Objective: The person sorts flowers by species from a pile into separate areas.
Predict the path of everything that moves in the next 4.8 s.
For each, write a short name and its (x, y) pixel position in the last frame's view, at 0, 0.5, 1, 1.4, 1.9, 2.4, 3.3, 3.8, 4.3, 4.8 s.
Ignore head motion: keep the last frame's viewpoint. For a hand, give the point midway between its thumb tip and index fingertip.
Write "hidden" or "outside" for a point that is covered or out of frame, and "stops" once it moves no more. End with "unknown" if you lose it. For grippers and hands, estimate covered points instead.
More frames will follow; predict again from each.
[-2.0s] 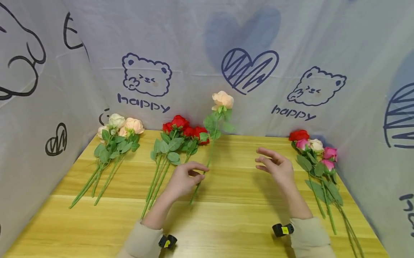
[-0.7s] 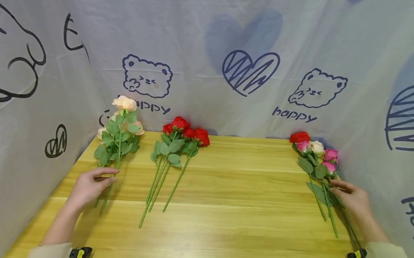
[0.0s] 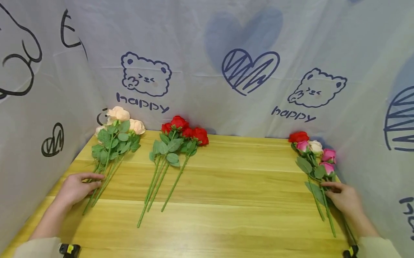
long-stemmed pink rosebud: (324, 184) (322, 185) (322, 184) (316, 177) (291, 169) (253, 170) (230, 174) (237, 167) (238, 169) (238, 178)
left hand: (108, 177) (108, 176) (108, 174) (121, 158) (172, 152) (212, 161) (226, 185) (234, 177) (237, 178) (237, 182)
right hand: (317, 184) (318, 183) (319, 181) (310, 172) (281, 160) (250, 158) (229, 162) (235, 159) (235, 160) (234, 166)

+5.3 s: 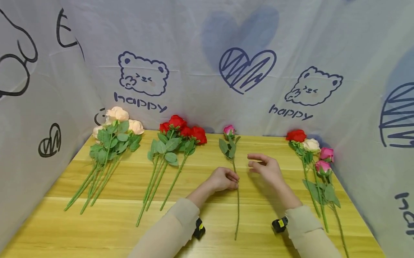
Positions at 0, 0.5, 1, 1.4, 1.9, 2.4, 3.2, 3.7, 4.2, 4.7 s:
red rose: (305, 169) (305, 169) (305, 169) (303, 169) (302, 169) (302, 169) (273, 150) (243, 146) (238, 149) (236, 145)
left hand: (236, 181) (235, 181) (236, 181) (236, 181) (236, 181) (236, 180) (232, 163) (230, 169) stops
right hand: (247, 157) (285, 157) (299, 172) (296, 174) (294, 173) (294, 172) (263, 158) (235, 154) (230, 156) (229, 155)

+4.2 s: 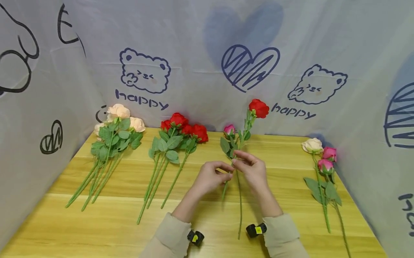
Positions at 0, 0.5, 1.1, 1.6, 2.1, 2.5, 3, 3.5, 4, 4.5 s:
red rose: (240, 148) (237, 144) (215, 144) (186, 149) (173, 151) stops
cream rose with bare stem: (319, 183) (319, 183) (319, 183) (319, 183) (319, 183) (319, 184) (311, 182) (311, 181) (302, 169) (277, 164)
left hand: (230, 171) (230, 169) (208, 168) (179, 171) (166, 173) (165, 176) (164, 178) (165, 177) (168, 174) (191, 159)
right hand: (231, 154) (231, 154) (256, 155) (299, 164) (319, 175) (312, 176) (301, 177) (301, 176) (291, 165) (269, 159)

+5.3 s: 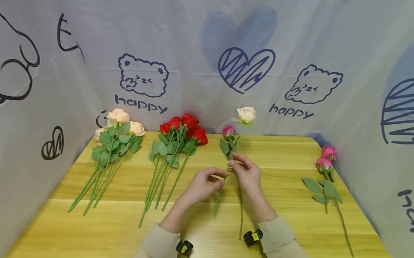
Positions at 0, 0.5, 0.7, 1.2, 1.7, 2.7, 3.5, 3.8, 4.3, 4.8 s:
cream rose with bare stem: (232, 160) (227, 162) (227, 161) (213, 149) (174, 143) (111, 155) (119, 160) stops
pink rose with broad leaves: (334, 199) (334, 199) (334, 199) (334, 199) (334, 199) (334, 199) (329, 200) (330, 199) (332, 198) (323, 184)
left hand: (224, 176) (222, 178) (221, 178) (210, 169) (174, 162) (115, 170) (116, 174) (116, 174) (119, 174) (124, 159)
right hand: (229, 156) (224, 158) (224, 158) (232, 155) (268, 157) (323, 183) (322, 187) (322, 188) (320, 188) (312, 174)

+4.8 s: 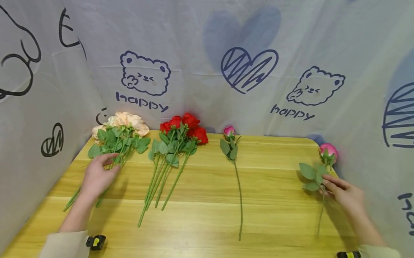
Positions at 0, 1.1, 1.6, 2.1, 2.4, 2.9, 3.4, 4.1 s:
pink rose with broad leaves: (324, 186) (241, 159) (227, 164) (225, 166) (227, 161) (238, 157) (244, 162) (245, 166)
left hand: (125, 157) (222, 169) (224, 178) (223, 179) (225, 174) (238, 167) (242, 170) (242, 175)
right hand: (313, 175) (239, 150) (226, 154) (224, 155) (228, 153) (262, 154) (299, 162) (306, 170)

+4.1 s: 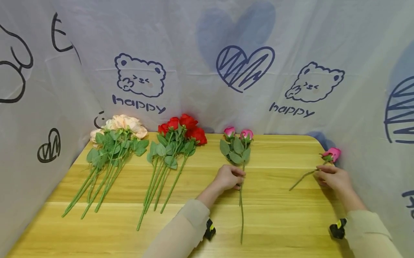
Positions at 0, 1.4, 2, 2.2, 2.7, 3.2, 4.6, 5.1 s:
short leafless pink rose: (315, 171) (316, 171) (311, 174) (308, 169) (288, 159) (262, 157) (237, 160) (237, 161)
left hand: (242, 175) (241, 176) (241, 176) (240, 174) (244, 169) (251, 180) (239, 179) (239, 179)
right hand: (306, 168) (306, 168) (302, 168) (297, 163) (280, 156) (256, 156) (234, 157) (235, 159)

